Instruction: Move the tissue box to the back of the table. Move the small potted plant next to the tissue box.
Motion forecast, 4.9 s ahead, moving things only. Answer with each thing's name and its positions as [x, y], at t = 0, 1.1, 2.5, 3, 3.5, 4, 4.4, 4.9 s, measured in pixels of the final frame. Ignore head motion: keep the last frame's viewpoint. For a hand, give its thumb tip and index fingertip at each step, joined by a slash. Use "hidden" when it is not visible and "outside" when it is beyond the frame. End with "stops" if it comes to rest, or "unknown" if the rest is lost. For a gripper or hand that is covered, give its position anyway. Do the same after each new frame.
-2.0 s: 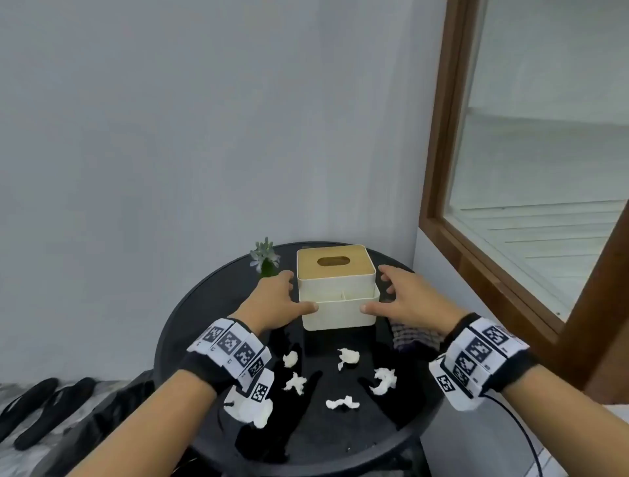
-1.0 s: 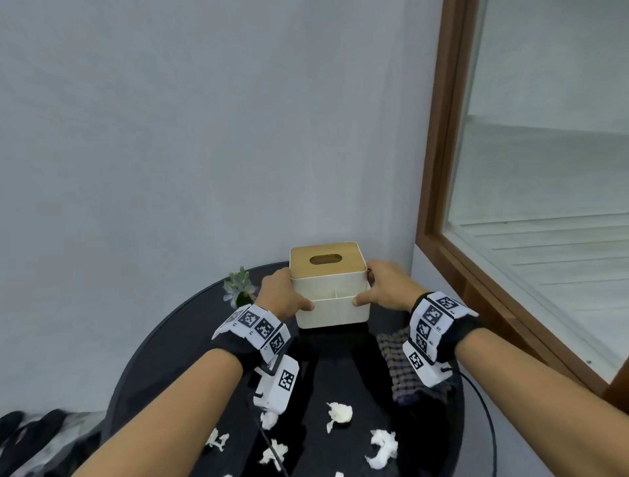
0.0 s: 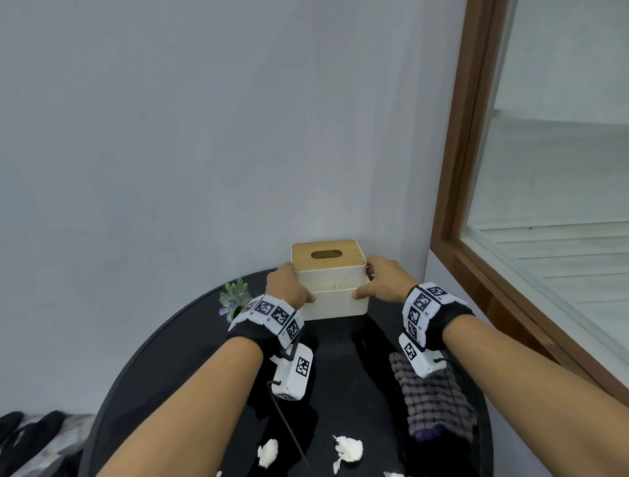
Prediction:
small potted plant: [236, 302] [236, 302] [246, 320] [249, 312] [251, 286] [263, 268] [266, 264] [267, 262]
left hand: [315, 298]/[299, 276] [313, 296]/[296, 278] [261, 368]/[233, 339] [265, 357]/[245, 332] [267, 322]/[249, 302] [277, 302]/[261, 286] [279, 293]/[265, 279] [280, 294]/[267, 278]
right hand: [352, 296]/[362, 271] [358, 294]/[362, 275] [302, 389]/[317, 339] [297, 382]/[312, 336] [291, 319]/[305, 279] [295, 291]/[311, 264] [302, 300]/[310, 255] [304, 301]/[310, 256]

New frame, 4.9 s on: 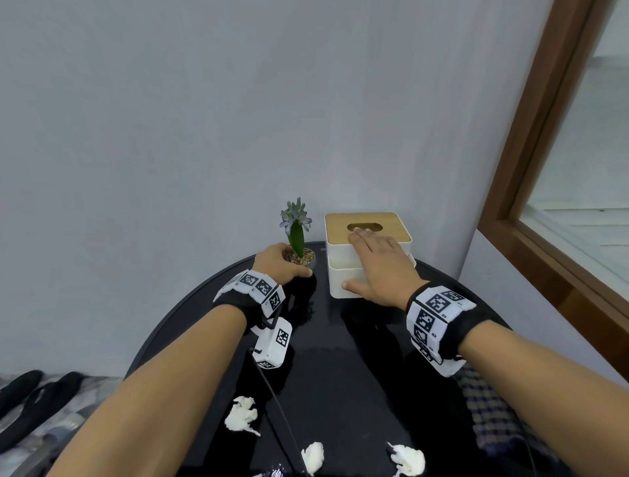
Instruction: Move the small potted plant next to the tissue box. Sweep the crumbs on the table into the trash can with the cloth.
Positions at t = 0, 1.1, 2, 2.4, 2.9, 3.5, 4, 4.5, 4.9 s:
gray checkered cloth: [499, 415] [499, 415] [499, 415] [503, 407] [486, 410] outside outside outside outside
small white tissue wad: [313, 457] [313, 457] [313, 457] [313, 457] [313, 457] [313, 457] [297, 466] hidden hidden
left hand: [313, 273]/[296, 254] [303, 289]/[275, 264] outside/[320, 416] outside outside outside outside outside outside
right hand: [343, 282]/[350, 231] [350, 283]/[356, 230] [468, 457]/[471, 370] [481, 428]/[494, 373] [483, 439]/[484, 390] outside outside outside outside

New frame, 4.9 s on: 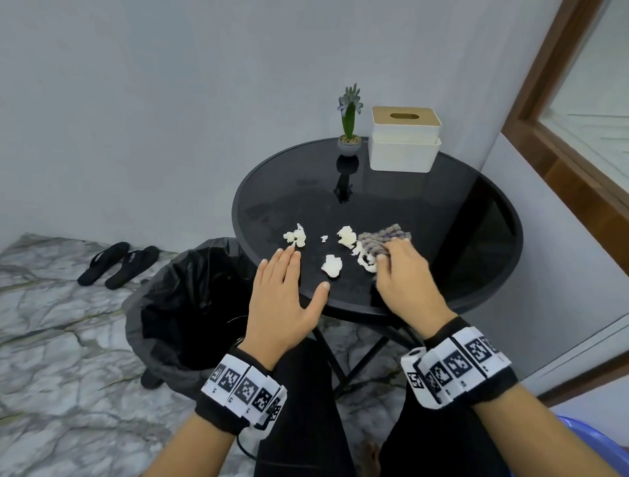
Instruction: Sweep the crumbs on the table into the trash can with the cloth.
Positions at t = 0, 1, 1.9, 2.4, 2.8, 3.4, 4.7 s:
gray checkered cloth: [382, 241] [346, 240] [318, 221] [318, 189] [314, 205] [335, 205] [240, 204]
curved white tissue scrap: [365, 259] [330, 250] hidden hidden hidden hidden hidden
left hand: [325, 285]/[297, 253] [305, 277]/[275, 242] [304, 279]/[278, 243] [299, 270]/[270, 235] [297, 264]/[272, 233] [298, 266]/[273, 234] [225, 263]/[204, 241]
right hand: [384, 258]/[384, 260] [345, 255]/[358, 259] [294, 251]/[305, 234] [326, 197]/[329, 198] [319, 223]/[325, 219] [340, 225]/[344, 216] [241, 229]/[248, 214]

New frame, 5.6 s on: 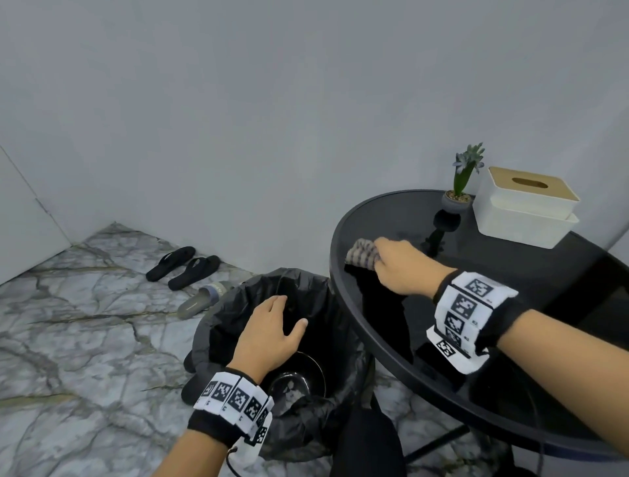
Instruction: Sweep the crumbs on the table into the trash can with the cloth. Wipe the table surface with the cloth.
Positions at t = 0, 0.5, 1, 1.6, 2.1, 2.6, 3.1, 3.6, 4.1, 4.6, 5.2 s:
gray checkered cloth: [364, 254] [374, 270] [361, 255] [409, 254] [426, 265] [408, 264] [500, 268] [491, 316] [497, 335] [467, 331] [431, 316]
left hand: [305, 316]/[284, 291] [333, 300]/[317, 274] [353, 288]/[337, 260] [355, 293]/[343, 267] [389, 295]/[371, 266] [389, 298]/[371, 267] [388, 297]/[371, 267] [387, 296]/[370, 268] [388, 298]/[372, 270] [424, 319]/[412, 288] [405, 304]/[399, 280]
right hand: [379, 262]/[381, 262] [380, 294]/[382, 281] [368, 272]/[363, 253] [405, 274]/[409, 253] [425, 284]/[429, 262] [405, 288]/[400, 256] [517, 279]/[519, 281] [499, 317]/[503, 325] [495, 355]/[495, 318] [462, 348]/[463, 306] [423, 332]/[433, 300]

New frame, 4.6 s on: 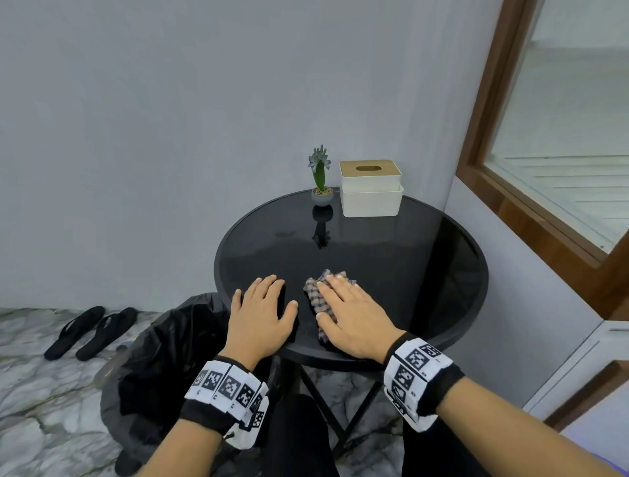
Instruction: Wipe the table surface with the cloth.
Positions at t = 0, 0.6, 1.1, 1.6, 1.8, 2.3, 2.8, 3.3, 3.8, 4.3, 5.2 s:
gray checkered cloth: [324, 298] [296, 295] [268, 298] [270, 299] [314, 313] [372, 313] [366, 304] [431, 255] [383, 262] [439, 241] [445, 248]
left hand: [292, 299]/[282, 277] [272, 292]/[269, 274] [237, 291]/[231, 277] [244, 295]/[229, 275] [245, 295]/[230, 276] [295, 308]/[282, 286] [324, 304]/[315, 282] [327, 311]/[312, 287] stops
right hand: [320, 312]/[320, 279] [288, 310]/[297, 281] [262, 317]/[270, 287] [267, 323]/[274, 297] [312, 336]/[315, 309] [370, 330]/[367, 297] [357, 324]/[352, 296] [428, 268]/[427, 249] [379, 280]/[375, 258] [435, 249]/[440, 235] [441, 254]/[439, 237]

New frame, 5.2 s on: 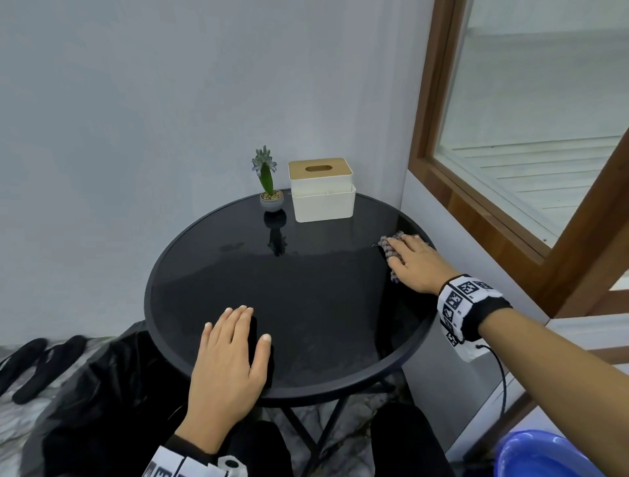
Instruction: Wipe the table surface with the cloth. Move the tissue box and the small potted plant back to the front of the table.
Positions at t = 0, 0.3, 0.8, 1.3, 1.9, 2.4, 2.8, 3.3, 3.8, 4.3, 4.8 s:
white tissue box with wooden lid: [321, 189] [321, 189] [321, 189] [321, 189] [321, 189] [321, 187] [322, 190] [326, 211] [326, 227] stops
left hand: [265, 339]/[252, 312] [266, 338]/[253, 310] [278, 316]/[261, 284] [288, 288]/[269, 260] [298, 231]/[279, 212] [308, 205]/[288, 203] [308, 203]/[301, 202] [310, 228]/[299, 222] [307, 246]/[295, 233] stops
right hand: [392, 256]/[391, 237] [391, 258]/[392, 238] [383, 263]/[390, 236] [372, 268]/[381, 240] [342, 244]/[353, 215] [337, 205]/[354, 195] [338, 200]/[348, 198] [343, 226]/[355, 216] [344, 244]/[359, 230] [348, 248]/[361, 234] [341, 262]/[359, 228]

